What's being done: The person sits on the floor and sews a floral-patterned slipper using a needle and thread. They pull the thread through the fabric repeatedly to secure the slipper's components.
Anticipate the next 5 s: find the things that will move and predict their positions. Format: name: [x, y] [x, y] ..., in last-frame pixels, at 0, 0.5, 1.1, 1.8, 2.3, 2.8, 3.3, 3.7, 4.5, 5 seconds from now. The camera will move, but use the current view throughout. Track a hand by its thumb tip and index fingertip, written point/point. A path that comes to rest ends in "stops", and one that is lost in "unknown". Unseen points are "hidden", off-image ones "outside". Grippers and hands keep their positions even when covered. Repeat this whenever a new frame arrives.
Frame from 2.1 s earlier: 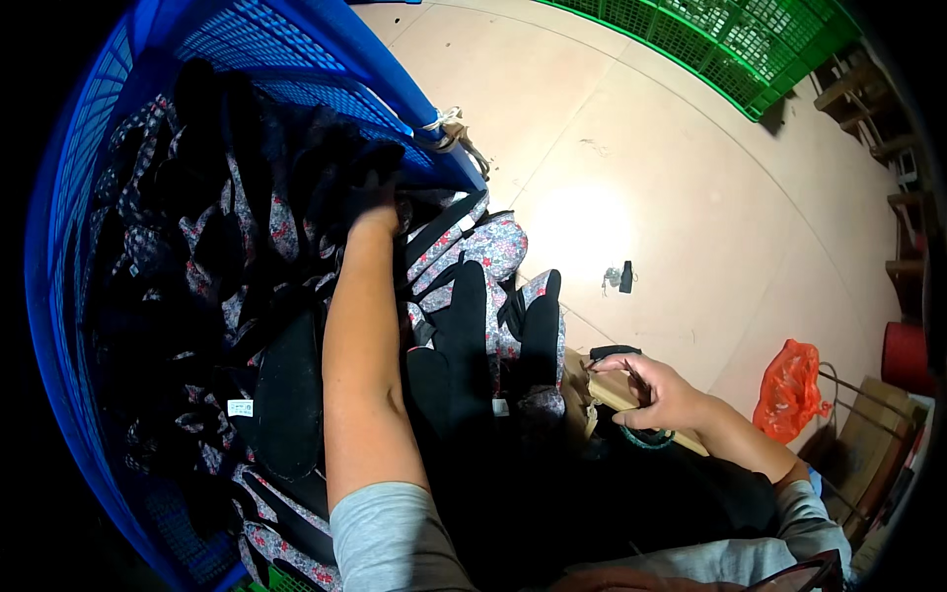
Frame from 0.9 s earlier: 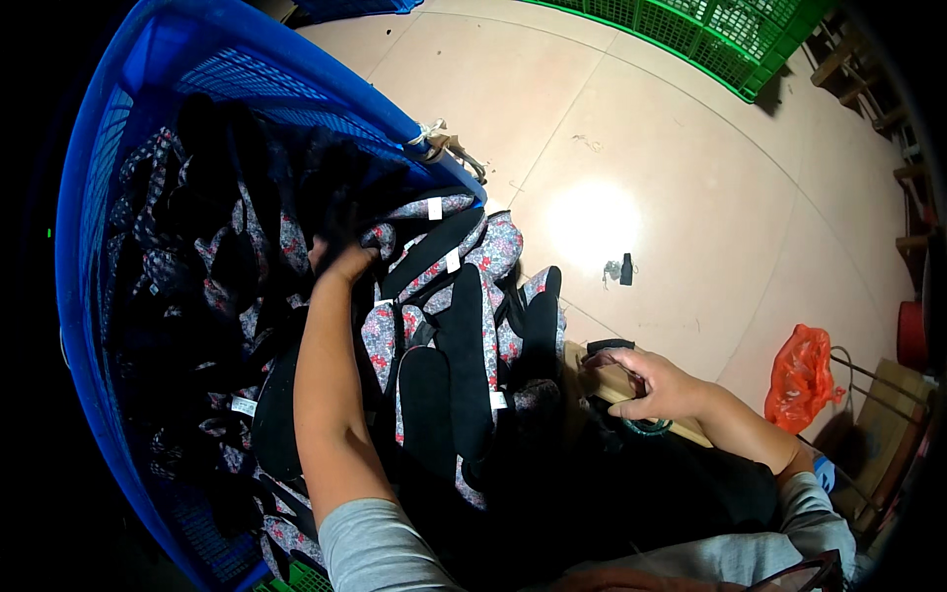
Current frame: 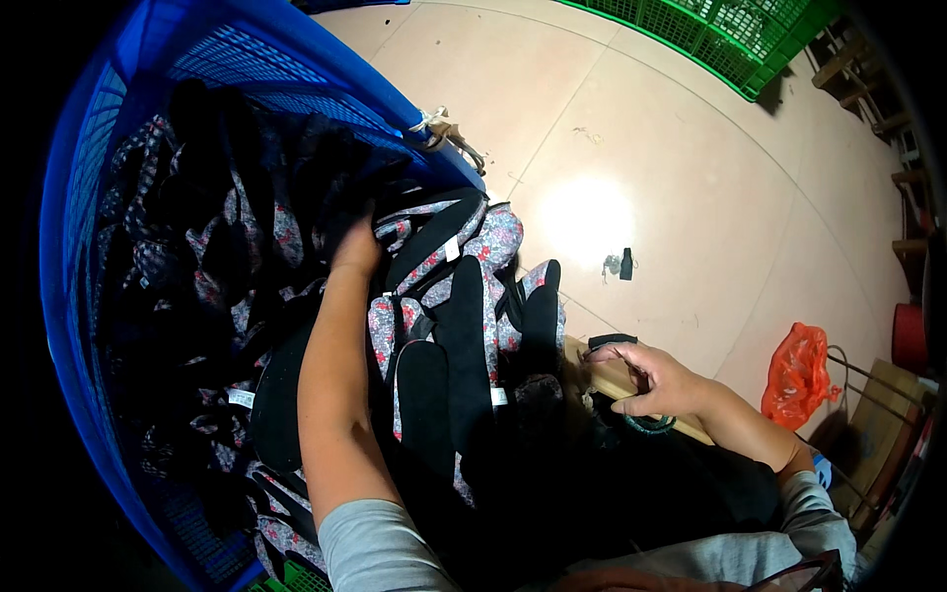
bunch of floral slippers: [426, 232] [388, 189] [183, 473] [251, 542] [230, 529] [230, 529] [230, 529] hidden hidden hidden
floral slipper with black sole: hidden hidden hidden [378, 234] [378, 234] [410, 225] [498, 199] [333, 261] [217, 428] hidden
left hand: [375, 242]/[369, 202] [313, 261]/[291, 217] [239, 488]/[214, 479] [260, 550]/[273, 533] [245, 553]/[249, 559] [407, 232]/[393, 190] [467, 221]/[463, 203] [274, 293]/[264, 261] [215, 422]/[200, 417] [365, 246]/[367, 209]

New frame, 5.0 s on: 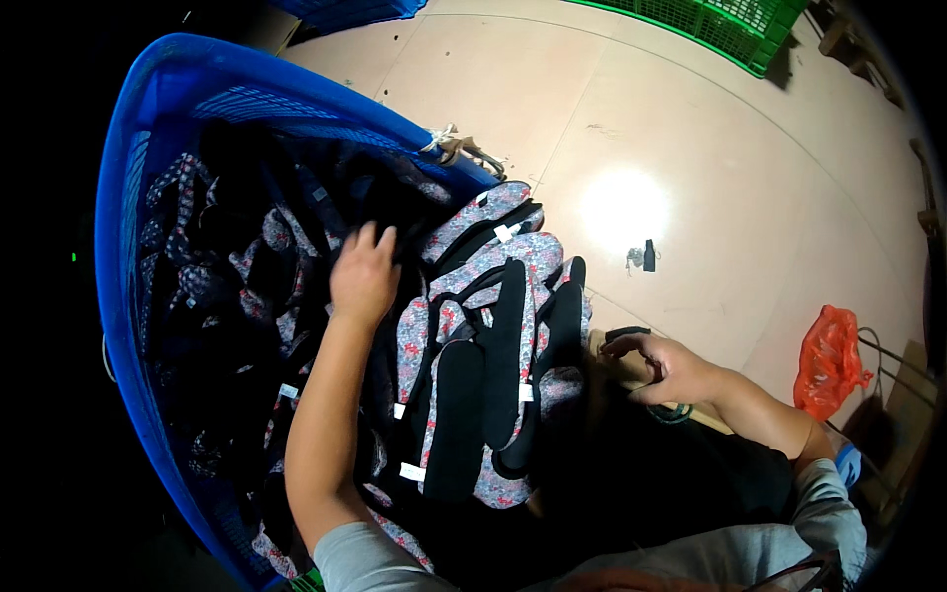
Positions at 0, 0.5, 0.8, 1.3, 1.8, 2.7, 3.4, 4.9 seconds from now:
bunch of floral slippers: [479, 222] [479, 222] [479, 222] [486, 218] [482, 221] [436, 205] [246, 523] [287, 484]
left hand: [392, 262]/[390, 229] [424, 208]/[419, 190] [439, 209]/[434, 202] [470, 241]/[456, 217] [487, 247]/[481, 195] [436, 224]/[417, 183] [229, 478]/[220, 491] [274, 541]/[252, 531]

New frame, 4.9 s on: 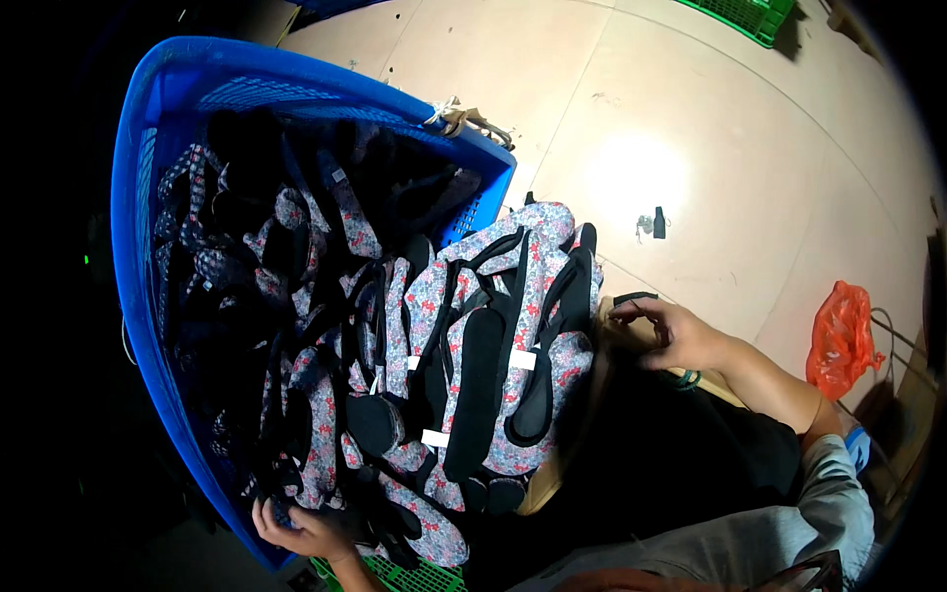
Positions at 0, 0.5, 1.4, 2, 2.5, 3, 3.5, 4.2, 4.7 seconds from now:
small thread snips: [641, 309] [641, 309] [643, 309] [644, 311] [643, 313] [768, 328] [786, 555] [747, 352] [657, 319]
bunch of floral slippers: [303, 451] [311, 433] [311, 433] [311, 433] hidden hidden hidden hidden hidden
bunch of floral slippers: [500, 244] [503, 246] [358, 539] [356, 490] hidden hidden hidden hidden hidden
floral slipper with black sole: hidden hidden hidden [422, 371] [445, 440] [394, 409] [378, 572] hidden hidden
left hand: [290, 508]/[269, 499] [550, 269]/[516, 238] [303, 557]/[259, 546] [393, 490]/[380, 476] [484, 481]/[482, 459] [449, 530]/[415, 521] outside [471, 533]/[453, 523] [540, 276]/[534, 249]
right hand: [641, 369]/[617, 316] [641, 370]/[615, 314] [645, 366]/[621, 310] [640, 361]/[619, 316] [630, 345]/[618, 309] [759, 345]/[753, 331] [761, 562]/[748, 563] [726, 368]/[717, 357] [640, 356]/[628, 324]

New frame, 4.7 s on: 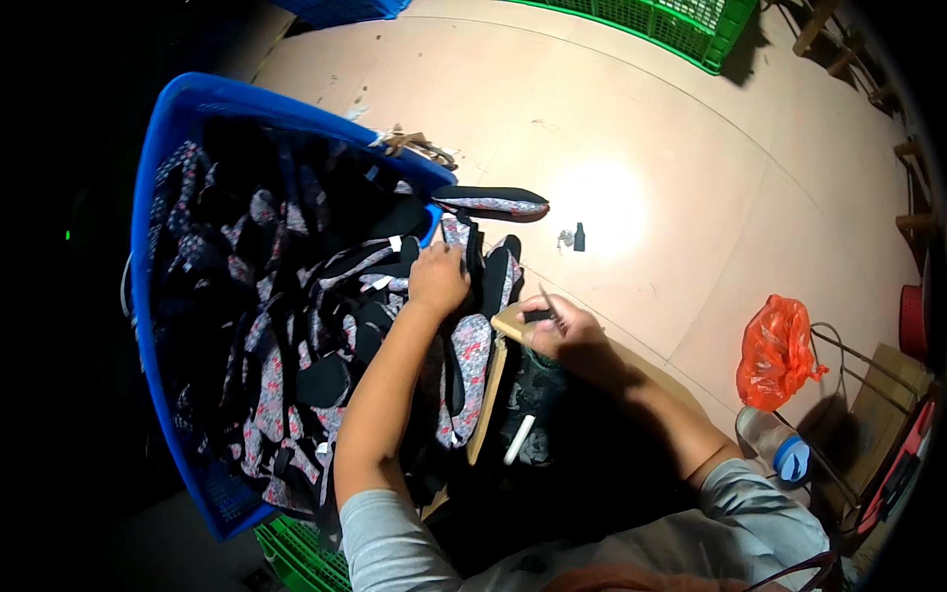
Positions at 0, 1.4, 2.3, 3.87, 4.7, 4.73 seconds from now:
bunch of floral slippers: [500, 274] [526, 229] [431, 213] [465, 225] [145, 408] [170, 404]
left hand: [464, 274]/[460, 251] [522, 269]/[504, 250] [453, 253]/[428, 228] [471, 257]/[464, 261] [211, 454]/[179, 427] [223, 463]/[190, 435]
right hand: [529, 339]/[524, 313] [537, 336]/[526, 308] [541, 330]/[530, 314] [538, 326]/[530, 314] [540, 315]/[532, 302] [540, 314]/[533, 302]

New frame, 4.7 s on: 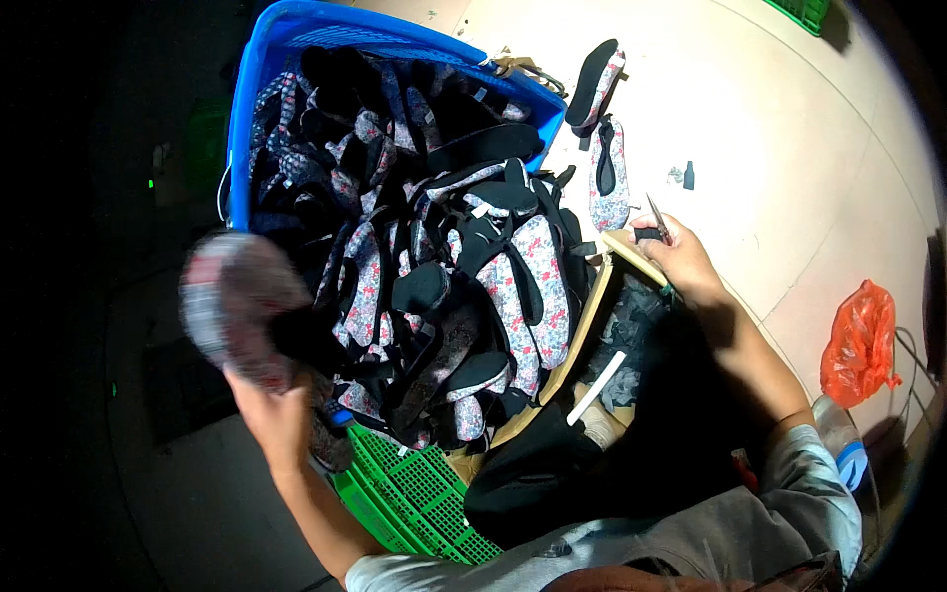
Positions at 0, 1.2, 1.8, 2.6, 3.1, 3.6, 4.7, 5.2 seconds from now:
small thread snips: [657, 223] [655, 236] [647, 234] [650, 231] [658, 218] [766, 225] [714, 199] [673, 279]
floral slipper with black sole: [595, 84] [595, 84] [581, 82] [610, 139] [222, 351] hidden hidden hidden
floral slipper with black sole: [608, 173] [608, 173] [608, 173] [642, 143] [396, 251] [402, 347] [434, 330] [409, 361]
left hand: [300, 370]/[269, 343] [551, 161]/[549, 135] [577, 132]/[563, 129] [623, 184]/[614, 181] [362, 350]/[357, 338] [374, 409]/[364, 403] [417, 361]/[394, 349] [417, 404]/[387, 393]
right hand: [639, 243]/[632, 231] [641, 252]/[632, 236] [627, 252]/[626, 239] [639, 248]/[633, 230] [651, 228]/[643, 214] [755, 234]/[746, 222] [715, 204]/[722, 203] [676, 292]/[662, 262]

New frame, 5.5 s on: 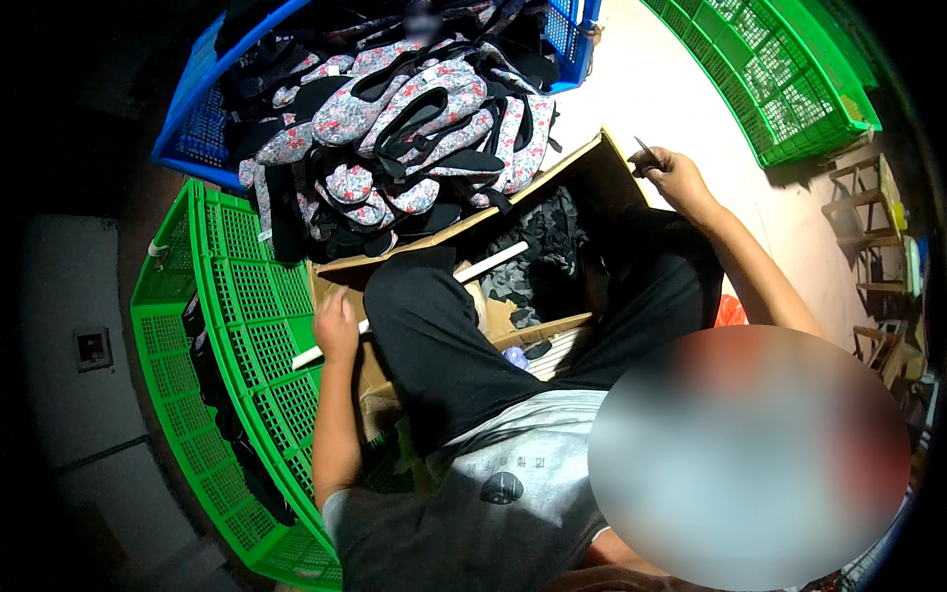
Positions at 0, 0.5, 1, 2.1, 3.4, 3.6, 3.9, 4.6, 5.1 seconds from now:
small thread snips: [648, 157] [643, 185] [629, 168] [625, 171] [521, 189] [567, 173] [629, 175] [610, 177] [598, 183]
white plastic pipe: [463, 274] [350, 309] [275, 352] [294, 365] [289, 360] [296, 346] [294, 345] [293, 355] [295, 354]
left hand: [349, 302]/[344, 287] [330, 328]/[328, 319] [230, 385]/[230, 382] [245, 415]/[240, 410] [256, 405]/[255, 408] [258, 392]/[258, 394] [253, 390]/[252, 391] [253, 403]/[253, 405] [256, 402]/[254, 405]
right hand: [642, 175]/[631, 163] [639, 193]/[631, 187] [629, 186]/[621, 178] [626, 188]/[618, 181] [526, 208]/[524, 207] [562, 194]/[559, 184] [626, 193]/[618, 185] [609, 196]/[599, 186] [602, 199]/[592, 189]

